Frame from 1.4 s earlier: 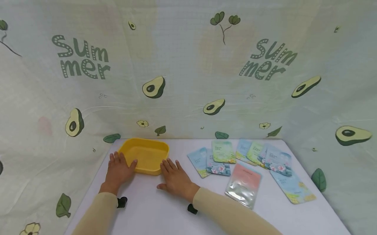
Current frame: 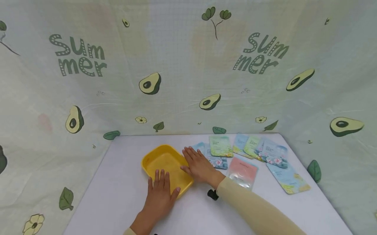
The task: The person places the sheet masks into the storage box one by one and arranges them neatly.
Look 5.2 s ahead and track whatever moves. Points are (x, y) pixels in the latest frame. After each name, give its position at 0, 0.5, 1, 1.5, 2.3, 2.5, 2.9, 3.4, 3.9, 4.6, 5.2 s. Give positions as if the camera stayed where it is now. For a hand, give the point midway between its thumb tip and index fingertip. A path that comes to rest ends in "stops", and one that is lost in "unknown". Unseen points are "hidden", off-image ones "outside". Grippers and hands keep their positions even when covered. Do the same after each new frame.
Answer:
yellow plastic storage box: (168, 170) (171, 171) (176, 174) (175, 177) (177, 175) stops
left hand: (172, 183) (170, 184) (156, 183) (160, 186) (162, 183) stops
right hand: (182, 161) (183, 169) (187, 186) (187, 190) (191, 185) (191, 185) (196, 183) (236, 172) (231, 178) (241, 170) (241, 171)

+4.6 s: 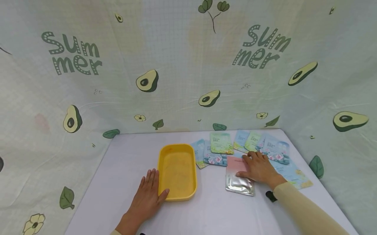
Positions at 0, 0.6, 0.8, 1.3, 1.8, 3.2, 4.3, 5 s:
pink and silver mask packet: (240, 175) (240, 175) (240, 175) (239, 176) (240, 171) (231, 161) (177, 166) (176, 172)
right hand: (242, 168) (242, 168) (241, 166) (241, 170) (241, 159) (238, 149) (182, 154) (179, 159)

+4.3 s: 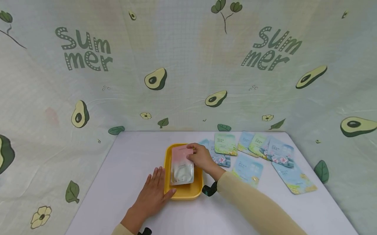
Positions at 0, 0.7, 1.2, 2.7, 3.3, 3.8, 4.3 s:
pink and silver mask packet: (183, 165) (179, 171) (180, 171) (186, 172) stops
right hand: (187, 153) (185, 158) (185, 157) (240, 174) (246, 174) (248, 172) (250, 171)

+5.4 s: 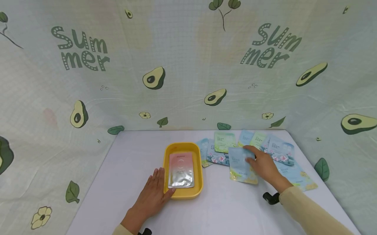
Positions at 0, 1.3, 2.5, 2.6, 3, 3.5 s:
light blue and yellow mask packet: (243, 165) (231, 158) (179, 164) (178, 164) (179, 167) (179, 167)
right hand: (248, 154) (238, 149) (184, 154) stops

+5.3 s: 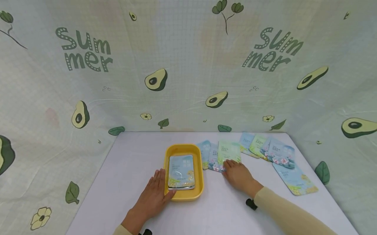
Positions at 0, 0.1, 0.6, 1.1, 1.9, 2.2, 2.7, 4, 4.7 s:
light green mask packet: (229, 153) (230, 155) (233, 166) (234, 167) (233, 166) (232, 165) (233, 163) (232, 163) (213, 154)
right hand: (226, 170) (227, 173) (231, 183) (237, 164) (235, 163) (236, 160) (238, 156) (240, 154) (221, 145)

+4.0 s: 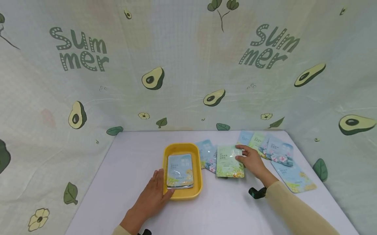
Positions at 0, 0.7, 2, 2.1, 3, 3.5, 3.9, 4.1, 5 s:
light green mask packet: (230, 161) (211, 153) (177, 165) (177, 166) (178, 167) (180, 170) stops
blue mask packet with pink flowers: (212, 161) (212, 161) (212, 161) (212, 161) (212, 161) (212, 161) (221, 164) (224, 164) (233, 167)
right hand: (238, 152) (219, 143) (182, 156) (181, 156) (189, 152) (208, 158) (212, 174) (216, 176) (236, 163)

